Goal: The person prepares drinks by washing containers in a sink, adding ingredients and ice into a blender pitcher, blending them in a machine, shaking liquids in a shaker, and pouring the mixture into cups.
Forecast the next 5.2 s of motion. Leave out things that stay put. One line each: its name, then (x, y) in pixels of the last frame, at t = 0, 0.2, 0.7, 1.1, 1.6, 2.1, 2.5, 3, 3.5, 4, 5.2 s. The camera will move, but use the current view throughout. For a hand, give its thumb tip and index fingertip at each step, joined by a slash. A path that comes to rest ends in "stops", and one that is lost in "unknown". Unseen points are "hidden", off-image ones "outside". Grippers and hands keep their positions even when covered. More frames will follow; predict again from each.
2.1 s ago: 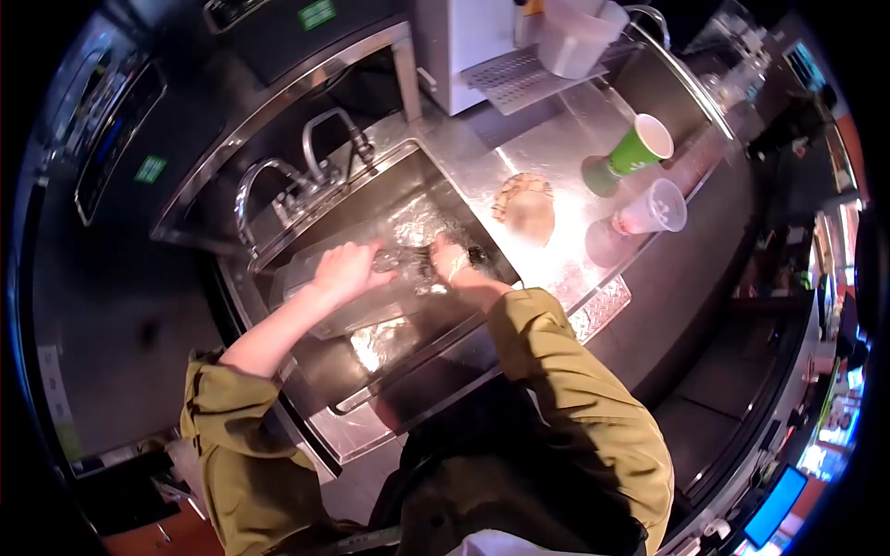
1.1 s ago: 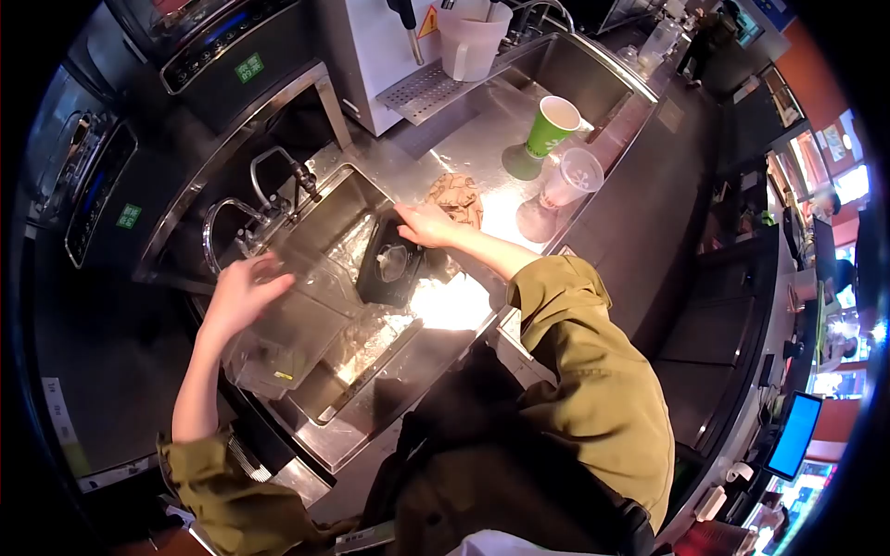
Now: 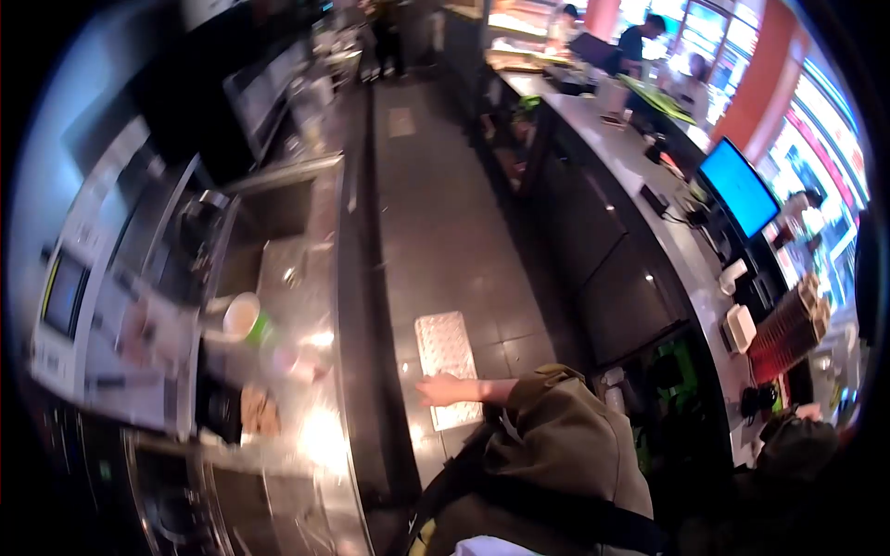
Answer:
clear square blender pitcher: hidden hidden (453, 114) (430, 39) (373, 26) (337, 32) stops
left hand: (280, 549)/(260, 527) (365, 397)/(344, 377) (408, 146)/(402, 142) (410, 72)/(408, 71) (362, 40)/(358, 39) (329, 45)/(324, 45) (325, 47)/(320, 46) (325, 47)/(320, 47) (325, 49)/(325, 51) (324, 43)/(319, 49) (314, 104)/(310, 114)
right hand: (422, 404)/(419, 386) (478, 333)/(478, 322) (485, 193)/(488, 197) (518, 180)/(521, 186) (397, 65)/(397, 66) (352, 22)/(350, 21) (333, 2)/outside (342, 14)/(342, 13) (352, 52)/(350, 54) (353, 56)/(350, 58) (332, 92)/(323, 91)

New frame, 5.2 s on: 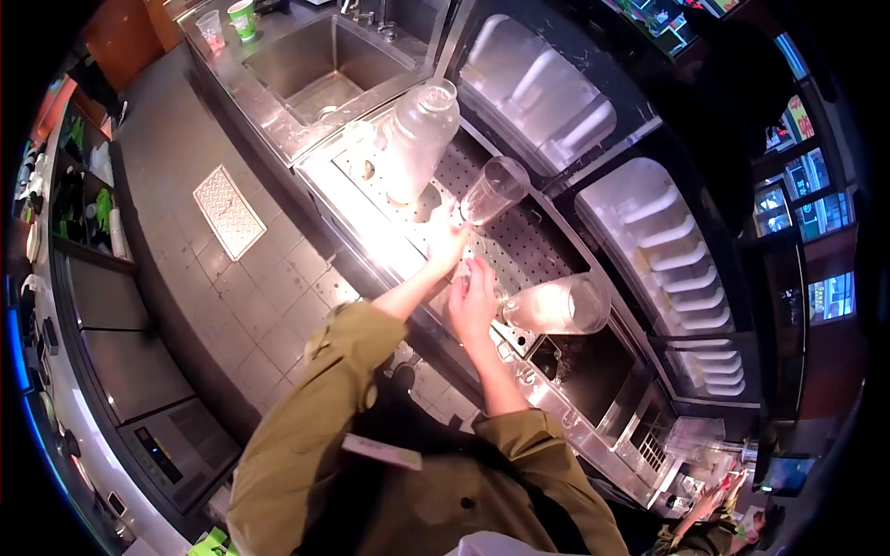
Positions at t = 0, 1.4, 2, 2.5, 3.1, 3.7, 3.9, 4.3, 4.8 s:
tall clear shaker cup: (414, 146) (331, 34) (303, 45) (323, 56) (317, 52) (321, 41) (329, 44) (314, 68) (312, 62)
clear domed shaker lid: hidden hidden (323, 103) (420, 100) (419, 112) stops
small clear measuring cup: hidden hidden hidden (358, 141) (347, 72) (373, 32) outside outside hidden
left hand: (470, 231)/(442, 201) (323, 47)/(335, 25) (295, 60)/(308, 41) (318, 68)/(335, 43) (317, 62)/(316, 41) (313, 65)/(330, 44) (321, 68)/(336, 48) (323, 55)/(326, 61) (320, 69)/(322, 82)
right hand: (455, 279)/(475, 257) (382, 51)/(391, 38) (330, 96)/(332, 84) (411, 75)/(418, 85) (341, 74)/(357, 74) (371, 34)/(381, 34) outside outside (393, 124)/(409, 135)

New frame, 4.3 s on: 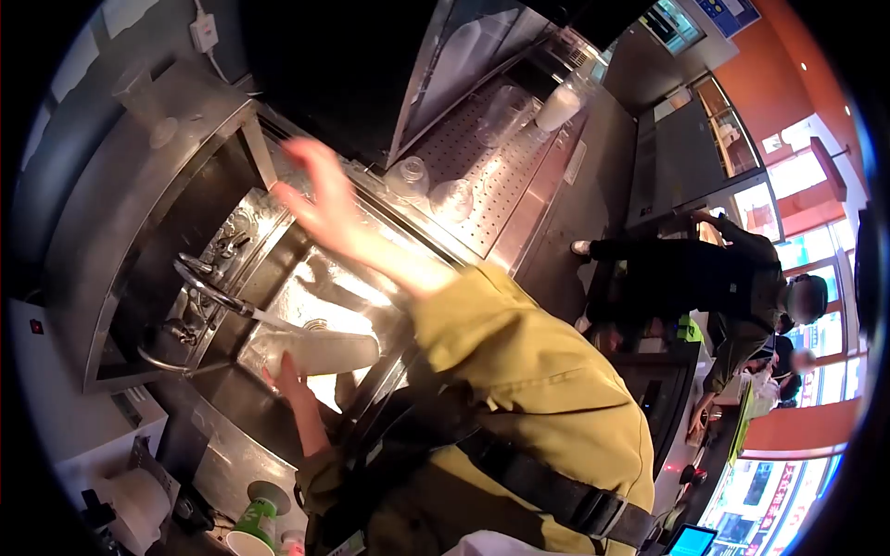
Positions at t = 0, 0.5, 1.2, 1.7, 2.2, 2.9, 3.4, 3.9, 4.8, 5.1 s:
tall clear shaker cup: (323, 353) (375, 329) (459, 139) (456, 136) (456, 136) (456, 136) (456, 136) (456, 136) hidden hidden
clear domed shaker lid: (452, 200) (460, 189) (529, 178) (457, 243) (333, 364) (343, 348) (469, 268) (642, 92) (636, 66) hidden
metal faucet handle: (239, 229) (239, 229) (239, 229) (239, 229) (239, 229) (219, 258) (316, 228) hidden hidden hidden
left hand: (285, 353)/(274, 354) (352, 328)/(373, 316) (439, 170)/(469, 170) (484, 244)/(479, 241) (335, 364)/(336, 366) (351, 342)/(346, 337) (438, 270)/(452, 272) (583, 154)/(570, 135) (627, 81)/(623, 74) (600, 41)/(592, 35)
right hand: (276, 192)/(291, 145) (455, 196)/(475, 176) (527, 178)/(536, 165) (537, 132)/(549, 134) (377, 280)/(372, 289) (224, 264)/(238, 242) (481, 269)/(467, 238) (631, 93)/(632, 77) (630, 86)/(621, 75) (653, 93)/(645, 91)

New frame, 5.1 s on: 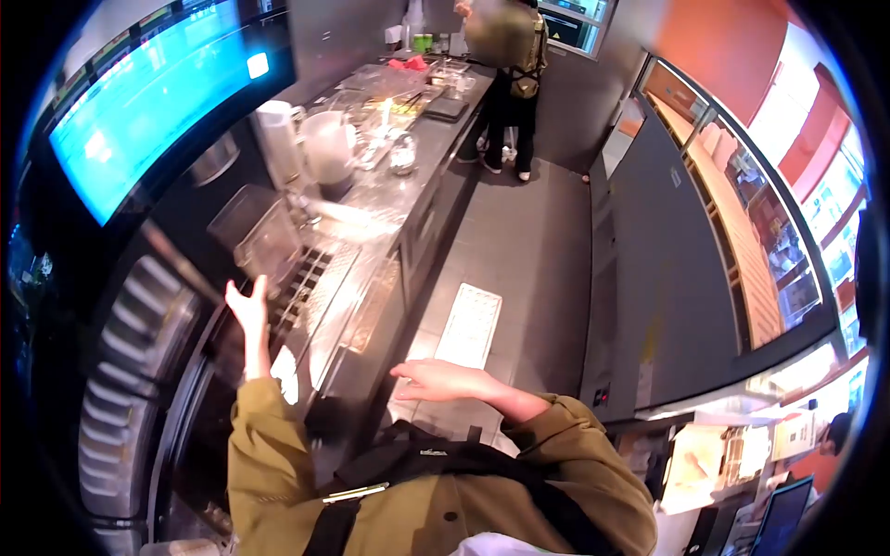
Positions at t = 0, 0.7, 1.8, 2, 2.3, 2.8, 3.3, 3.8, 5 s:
clear square blender pitcher: (260, 236) (343, 199) (430, 37) (434, 44) (438, 45) (443, 44) (454, 31) (471, 46) (467, 46)
metal spoon: hidden hidden (440, 83) (440, 83) (447, 85) (438, 62) (436, 52) (440, 81) (442, 88)
left hand: (255, 282)/(234, 283) (347, 222)/(332, 230) (431, 38)/(427, 37) (431, 44)/(429, 42) (434, 45)/(430, 44) (438, 43)/(434, 41) (452, 31)/(449, 29) (480, 49)/(480, 47) (476, 50)/(477, 48)
right hand: (395, 397)/(390, 375) (560, 184)/(561, 187) (440, 64)/(443, 64) (449, 59)/(450, 61) (456, 68)/(455, 69) (457, 42)/(455, 44) (456, 32)/(454, 33) (448, 60)/(447, 62) (448, 65)/(447, 67)

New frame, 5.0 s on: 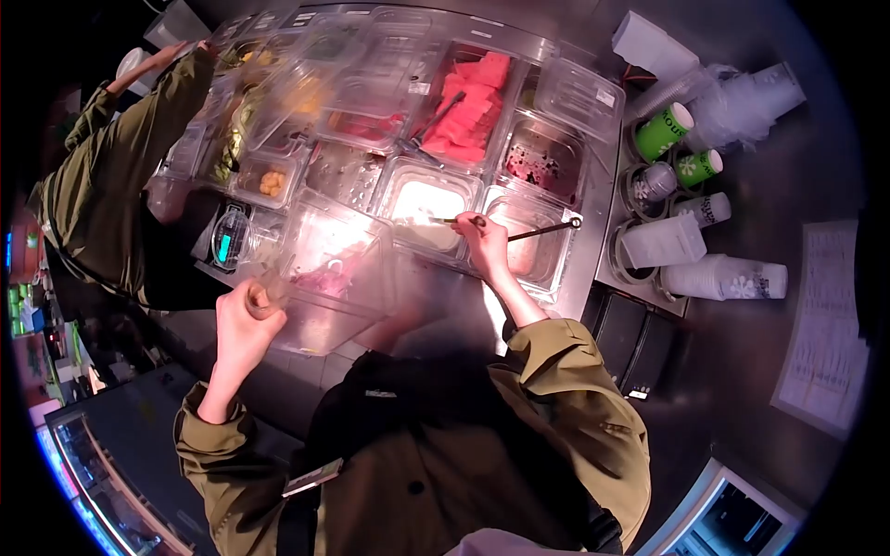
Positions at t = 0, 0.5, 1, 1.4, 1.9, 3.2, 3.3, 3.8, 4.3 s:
clear square blender pitcher: (331, 271) (337, 281) (324, 306) (213, 391) (122, 417) (54, 193) (56, 183) (66, 164) (65, 166)
metal spoon: (442, 220) (414, 233) (421, 216) (421, 216) hidden hidden hidden hidden hidden
left hand: (275, 310)/(256, 310) (277, 315)/(260, 314) (273, 362)/(261, 352) (207, 436)/(197, 438) (137, 442)/(136, 447) (55, 207)/(55, 208) (57, 196)/(57, 197) (66, 172)/(66, 174) (62, 174)/(59, 177)
right hand: (469, 218)/(466, 217) (471, 241)/(461, 241) (525, 237)/(515, 235) (469, 251)/(481, 264) (133, 376)/(136, 367) (108, 168)/(111, 167) (119, 170)/(122, 168) (130, 150)/(134, 146) (146, 152)/(149, 150)

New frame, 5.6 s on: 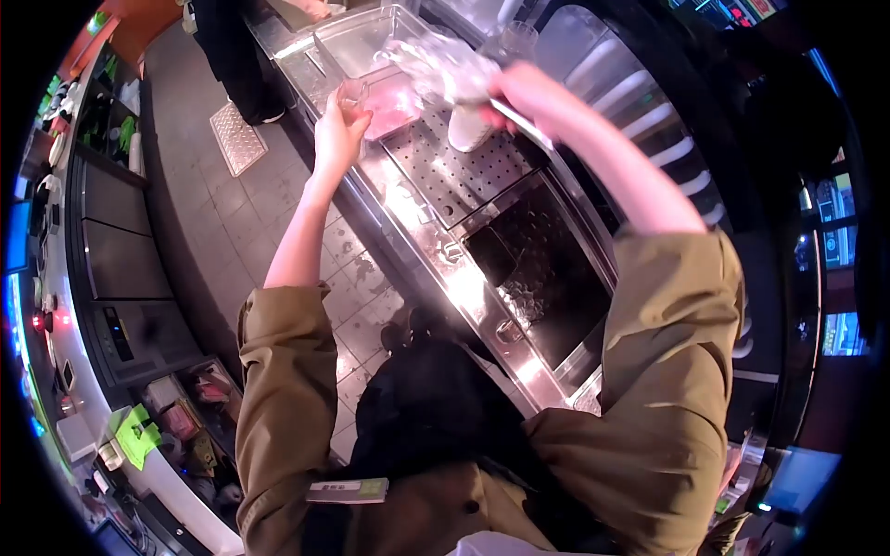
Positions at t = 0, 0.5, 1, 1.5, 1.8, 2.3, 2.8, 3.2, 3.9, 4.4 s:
clear square blender pitcher: (373, 69) (385, 73) (400, 109) (392, 86) (384, 72) (323, 122) (270, 99) (238, 35) (147, 51) (114, 52)
metal ice scoop: (448, 69) (539, 148) (546, 254) (546, 296) (557, 220) (434, 168) (504, 277) hidden hidden hidden
left hand: (370, 114)/(344, 87) (371, 101)/(333, 75) (366, 98)/(342, 79) (364, 114)/(357, 108) (341, 125)/(332, 122) (245, 152)/(238, 138) (212, 111)/(215, 96) (192, 64)/(187, 59) (119, 76)/(116, 77) (97, 72)/(94, 73)
right hand: (491, 91)/(483, 103) (594, 139)/(605, 150) (527, 294)/(530, 290) (565, 291)/(560, 289) (595, 227)/(587, 225) (470, 173)/(466, 175) (522, 293)/(525, 298) (453, 225)/(465, 239) (186, 49)/(194, 49) (141, 41)/(148, 38)

